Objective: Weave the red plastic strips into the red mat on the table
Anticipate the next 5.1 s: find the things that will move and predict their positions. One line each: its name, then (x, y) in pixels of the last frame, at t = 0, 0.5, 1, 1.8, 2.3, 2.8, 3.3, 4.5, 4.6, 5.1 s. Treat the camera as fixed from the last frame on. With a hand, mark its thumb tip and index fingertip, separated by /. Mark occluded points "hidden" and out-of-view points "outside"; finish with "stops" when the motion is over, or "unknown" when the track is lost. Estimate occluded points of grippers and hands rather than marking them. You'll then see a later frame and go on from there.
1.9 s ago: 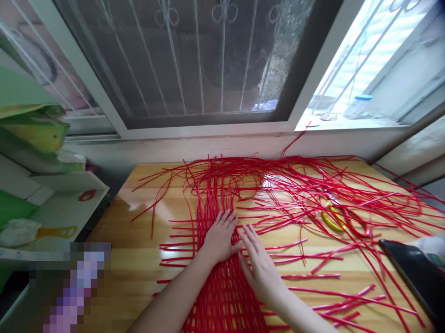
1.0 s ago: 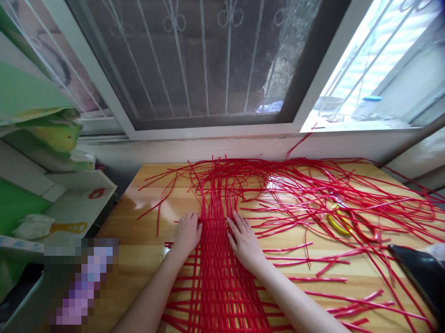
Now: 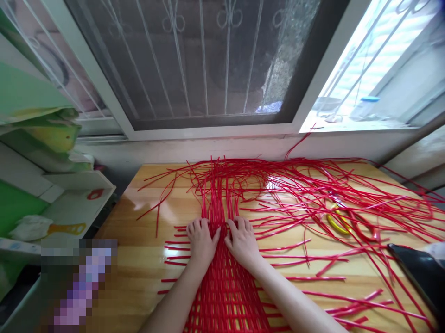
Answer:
left hand: (217, 227)/(208, 223) (217, 226)/(209, 224) (205, 224)/(209, 224) (218, 229)/(210, 211) unknown
right hand: (230, 234)/(228, 222) (231, 233)/(228, 223) (232, 231)/(227, 223) (232, 232)/(226, 222) (230, 233)/(226, 218) (221, 240)/(218, 222) (227, 239)/(228, 216) (243, 212)/(244, 216) stops

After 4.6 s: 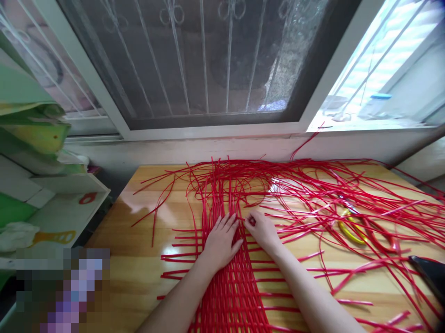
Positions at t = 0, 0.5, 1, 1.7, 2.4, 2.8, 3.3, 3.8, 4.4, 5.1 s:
red plastic weaving strip: (268, 216) (268, 216) (266, 214) (263, 210) (263, 212) (264, 212) (263, 211) (262, 211) (240, 218) (238, 218)
left hand: (243, 240)/(241, 221) (242, 239)/(241, 222) (243, 239)/(241, 222) (243, 239)/(239, 219) (243, 239)/(239, 216) (242, 238)/(239, 219) (243, 239)/(241, 220) (243, 238)/(239, 221) (238, 225)/(236, 222) (235, 225)/(235, 220)
right hand: (247, 219)/(248, 223) (245, 220)/(246, 223) (245, 214)/(244, 215) (243, 215)/(240, 216) (247, 218)/(246, 221) (246, 214)/(245, 215) (243, 212)/(242, 214) (243, 214)/(242, 216) (241, 220)/(237, 219) (240, 216)/(242, 219)

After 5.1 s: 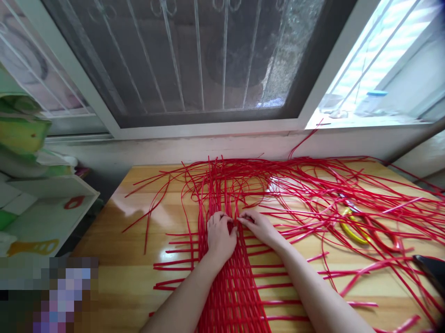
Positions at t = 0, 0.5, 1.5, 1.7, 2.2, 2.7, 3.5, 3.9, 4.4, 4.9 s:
left hand: (234, 228)/(233, 223) (235, 225)/(233, 221) (232, 225)/(229, 213) (232, 226)/(230, 217) (228, 225)/(232, 215) (223, 221)/(224, 215) (229, 220)/(226, 209) (227, 223)/(227, 215) (224, 226)/(229, 217) (223, 217)/(224, 211)
right hand: (239, 218)/(241, 221) (238, 220)/(239, 221) (237, 218)/(237, 222) (236, 216)/(237, 221) (238, 219)/(236, 221) (238, 224)/(231, 212) (234, 218)/(233, 221) stops

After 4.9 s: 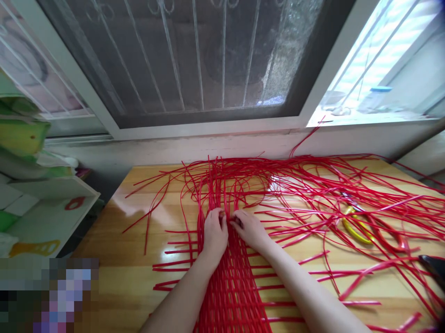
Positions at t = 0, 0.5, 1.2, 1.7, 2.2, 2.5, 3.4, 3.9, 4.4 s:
red plastic weaving strip: (230, 219) (224, 218) (225, 217) (226, 214) (225, 216) (224, 217) (221, 217) stops
right hand: (234, 222)/(231, 222) (230, 225)/(224, 220) (226, 216)/(228, 225) (227, 213)/(227, 221) (227, 219)/(227, 222) (229, 221)/(224, 219) (223, 218)/(225, 222) (224, 219)/(225, 222) (222, 215)/(224, 221)

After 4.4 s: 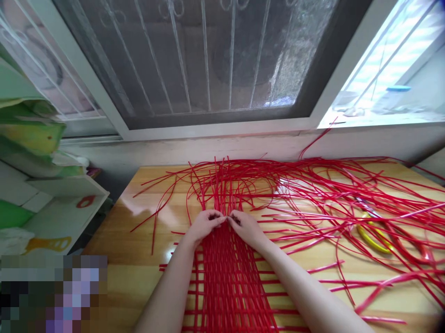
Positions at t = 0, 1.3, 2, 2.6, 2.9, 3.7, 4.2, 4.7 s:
red plastic weaving strip: (227, 217) (225, 219) (225, 221) (219, 219) (220, 216) (214, 225) (218, 220) (218, 221)
left hand: (227, 218)/(226, 220) (213, 207)/(219, 211) (225, 226)/(224, 222) (218, 215)/(217, 215) (215, 215)/(210, 206) (215, 224)/(211, 217) (214, 216)/(217, 216) (216, 215)/(215, 213)
right hand: (229, 218)/(231, 224) (228, 221)/(226, 223) (227, 219)/(227, 221) (223, 225)/(222, 224) (227, 229)/(222, 218) (217, 228)/(216, 226) (221, 222)/(219, 225) (221, 224)/(218, 229)

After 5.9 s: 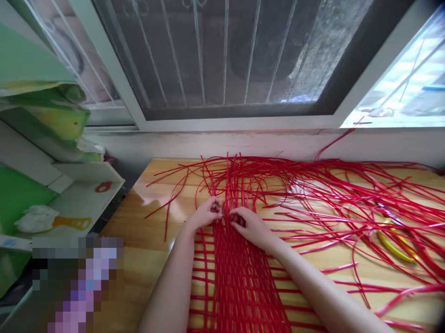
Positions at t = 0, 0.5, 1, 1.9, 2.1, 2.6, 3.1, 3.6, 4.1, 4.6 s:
left hand: (223, 216)/(221, 208) (218, 198)/(224, 209) (227, 207)/(225, 210) (220, 215)/(218, 206) (220, 212)/(218, 209) (221, 204)/(217, 209) (219, 204)/(217, 197) (223, 209)/(226, 202) (221, 204)/(221, 208) (225, 208)/(223, 209)
right hand: (235, 222)/(230, 218) (228, 217)/(228, 220) (230, 214)/(230, 218) (229, 221)/(224, 210) (224, 219)/(224, 220) (227, 216)/(227, 218) (228, 215)/(226, 217) (226, 216)/(222, 216) (227, 214)/(226, 216) (230, 217)/(230, 218)

